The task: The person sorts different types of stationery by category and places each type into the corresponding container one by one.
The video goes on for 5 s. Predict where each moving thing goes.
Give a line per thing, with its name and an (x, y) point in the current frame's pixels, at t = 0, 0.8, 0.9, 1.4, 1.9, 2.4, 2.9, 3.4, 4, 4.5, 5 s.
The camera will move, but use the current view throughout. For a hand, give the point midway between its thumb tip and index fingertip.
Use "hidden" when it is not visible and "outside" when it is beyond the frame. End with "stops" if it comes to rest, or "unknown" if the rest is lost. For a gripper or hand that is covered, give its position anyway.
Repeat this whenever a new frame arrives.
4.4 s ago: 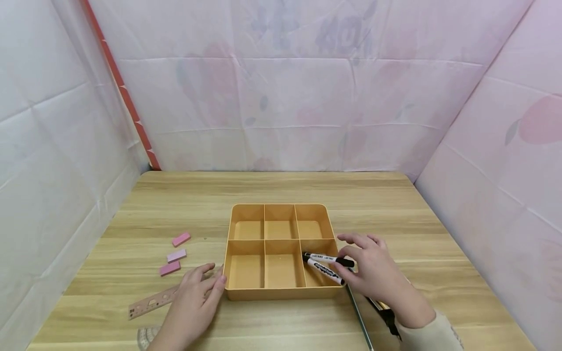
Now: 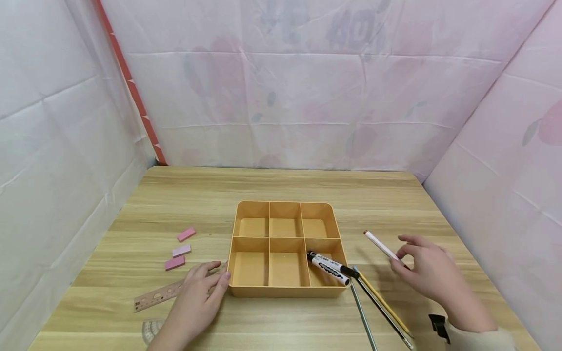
white marker with red cap: (387, 252) (345, 253) (342, 253) (333, 256) (331, 258) stops
right hand: (406, 267) (365, 266) (361, 266) (348, 265) (345, 267) (346, 266) (361, 264) (380, 276) (408, 305) (415, 320) (415, 323)

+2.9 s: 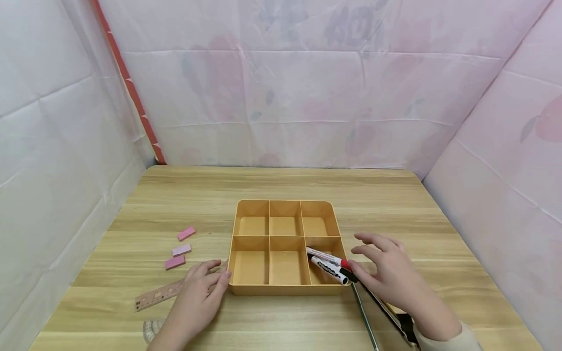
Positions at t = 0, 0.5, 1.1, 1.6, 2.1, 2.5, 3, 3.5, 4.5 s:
yellow pencil: (383, 303) (383, 303) (383, 303) (383, 303) (383, 303) (382, 297) (383, 296) (385, 296) (385, 263)
right hand: (361, 263) (380, 274) (409, 302) (415, 318) (416, 320) (412, 324) (413, 324) (415, 324) (423, 292)

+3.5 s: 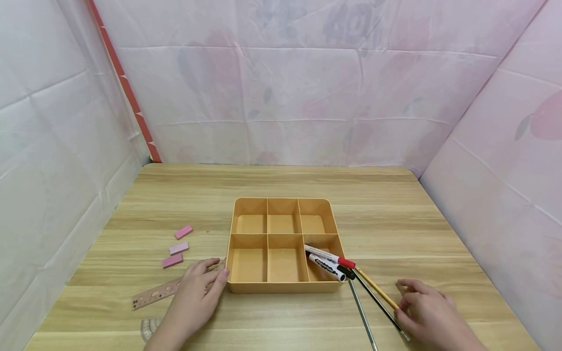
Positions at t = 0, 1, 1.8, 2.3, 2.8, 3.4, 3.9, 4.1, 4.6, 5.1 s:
yellow pencil: (382, 292) (382, 261) (361, 244) (331, 245) (309, 249) (302, 251) (301, 252) (301, 252) (299, 254) (291, 266)
right hand: (411, 320) (419, 288) (394, 263) (364, 261) (341, 261) (325, 258) (319, 259) (319, 259) (319, 256) (337, 255)

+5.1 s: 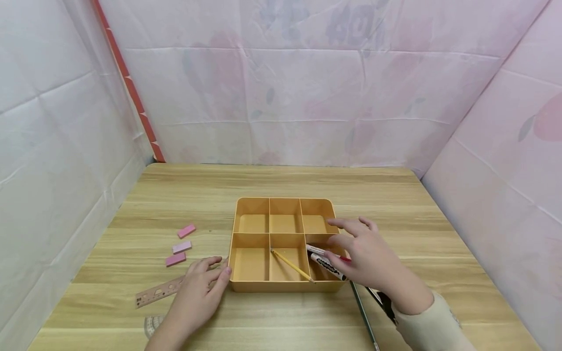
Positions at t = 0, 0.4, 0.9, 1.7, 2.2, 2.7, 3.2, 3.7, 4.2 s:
black pencil: (380, 304) (380, 304) (380, 304) (380, 304) (381, 300) (381, 300) (385, 294) (384, 264) (359, 255)
right hand: (338, 255) (358, 259) (381, 276) (392, 303) (393, 311) (396, 312) (400, 306) (402, 277) (377, 262)

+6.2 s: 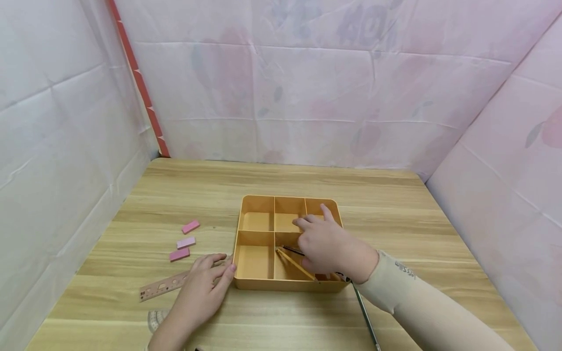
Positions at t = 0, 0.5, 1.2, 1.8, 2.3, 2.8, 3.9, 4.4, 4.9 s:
black pencil: (314, 259) (302, 267) stops
green pencil: (366, 313) (366, 313) (366, 313) (366, 313) (366, 313) (366, 313) (369, 313) (374, 312) (383, 297)
right hand: (320, 263) (324, 253) (358, 251) (390, 272) (389, 293) (380, 302) (373, 313) (383, 318) (394, 307)

